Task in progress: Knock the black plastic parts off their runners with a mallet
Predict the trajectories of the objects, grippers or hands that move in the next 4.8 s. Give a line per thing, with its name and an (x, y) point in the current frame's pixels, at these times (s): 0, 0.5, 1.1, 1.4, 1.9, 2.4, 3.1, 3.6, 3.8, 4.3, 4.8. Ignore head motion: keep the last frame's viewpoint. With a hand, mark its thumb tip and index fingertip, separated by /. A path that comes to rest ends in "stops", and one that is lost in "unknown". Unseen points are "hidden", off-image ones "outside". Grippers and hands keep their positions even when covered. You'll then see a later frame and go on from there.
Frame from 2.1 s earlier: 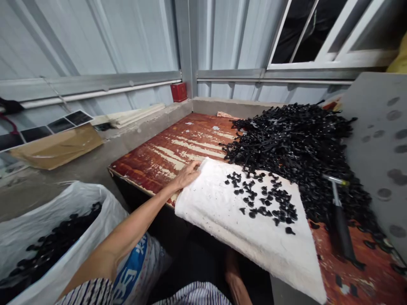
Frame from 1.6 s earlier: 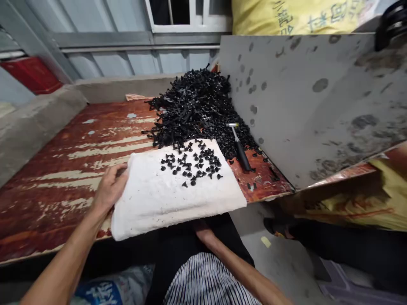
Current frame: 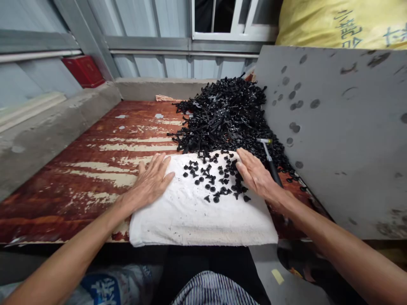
left hand: (171, 173)/(170, 159) (174, 186)/(171, 168) (186, 196)/(190, 179) (190, 195)/(192, 177) (191, 192)/(196, 178) (196, 181)/(197, 184) (198, 191)/(204, 182) (205, 186)/(208, 188) (197, 184)/(200, 188) (205, 197)/(207, 200) (197, 194)/(207, 190)
right hand: (235, 164)/(233, 151) (232, 171)/(232, 156) (213, 188)/(208, 174) (215, 188)/(209, 175) (218, 185)/(213, 175) (224, 190)/(217, 180) (220, 191)/(213, 179) (221, 196)/(215, 186) (219, 199)/(214, 190) (226, 203)/(216, 192) (281, 183)/(266, 157)

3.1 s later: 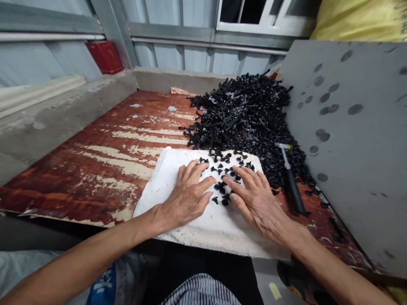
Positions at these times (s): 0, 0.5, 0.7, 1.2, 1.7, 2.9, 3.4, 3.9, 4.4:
left hand: (207, 188)/(214, 180) (214, 184)/(217, 187) (207, 182)/(209, 185) (214, 195)/(215, 199) (206, 191)/(216, 188) (204, 172)/(209, 167) (205, 173)/(210, 167) (209, 175)/(217, 169) (209, 178)/(215, 178)
right hand: (232, 192)/(224, 178) (232, 198)/(226, 185) (229, 201)/(223, 190) (237, 206)/(226, 193) (310, 194)/(295, 161) (244, 206)/(239, 196) (246, 205)/(242, 196) (251, 204)/(245, 195) (254, 205)/(249, 195)

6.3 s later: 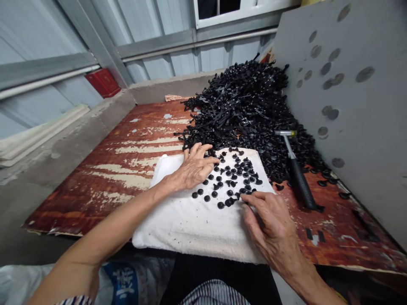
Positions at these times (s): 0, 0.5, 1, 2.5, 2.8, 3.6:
left hand: (210, 165)/(218, 164) (203, 163)/(212, 162) (208, 156)/(214, 154) (168, 185)/(163, 183) stops
right hand: (249, 207)/(241, 197) (250, 206)/(242, 197) (249, 205)/(241, 198) (203, 162)/(197, 167) (201, 161)/(190, 163) (193, 159)/(189, 161)

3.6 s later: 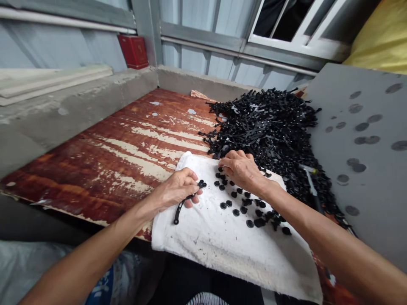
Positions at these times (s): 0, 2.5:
black-handled mallet: (315, 197) (361, 225)
curved black plastic piece: (186, 198) (213, 227)
left hand: (205, 189)/(197, 181) (222, 209)/(218, 221)
right hand: (226, 166)/(219, 167) (349, 226)/(348, 213)

